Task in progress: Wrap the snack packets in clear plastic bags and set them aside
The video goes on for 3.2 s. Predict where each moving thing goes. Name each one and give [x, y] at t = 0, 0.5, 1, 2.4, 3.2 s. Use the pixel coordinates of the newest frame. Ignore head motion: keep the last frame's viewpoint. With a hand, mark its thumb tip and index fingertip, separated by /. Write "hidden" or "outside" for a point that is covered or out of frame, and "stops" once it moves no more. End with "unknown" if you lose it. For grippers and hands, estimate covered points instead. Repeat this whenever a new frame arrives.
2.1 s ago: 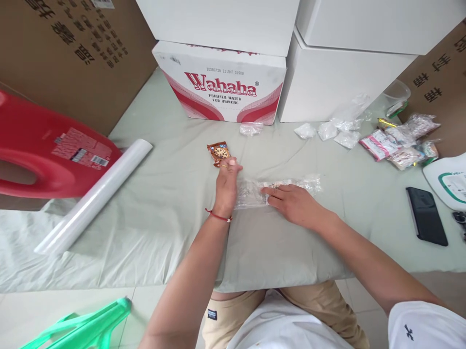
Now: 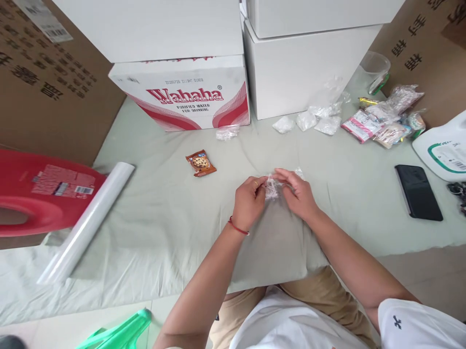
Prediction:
small white and brown snack packet: [272, 190] [269, 187] [261, 196] [266, 194] [261, 195]
clear plastic wrap sheet: [273, 188] [275, 185] [260, 194] [266, 193] [260, 195]
left hand: [263, 186]/[271, 180] [269, 186]/[260, 170] [258, 191]/[255, 189] [263, 182]/[268, 179] [267, 189]/[267, 187]
right hand: [286, 184]/[275, 167] [287, 174]/[289, 176] [259, 191]/[254, 192] [274, 186]/[266, 181] [267, 194]/[259, 189]

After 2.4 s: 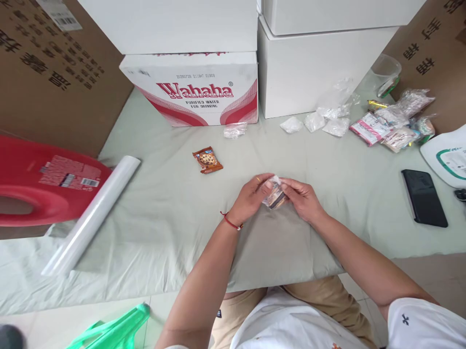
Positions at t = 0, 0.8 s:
right hand: [282, 186]/[273, 181] [275, 194]/[267, 189]

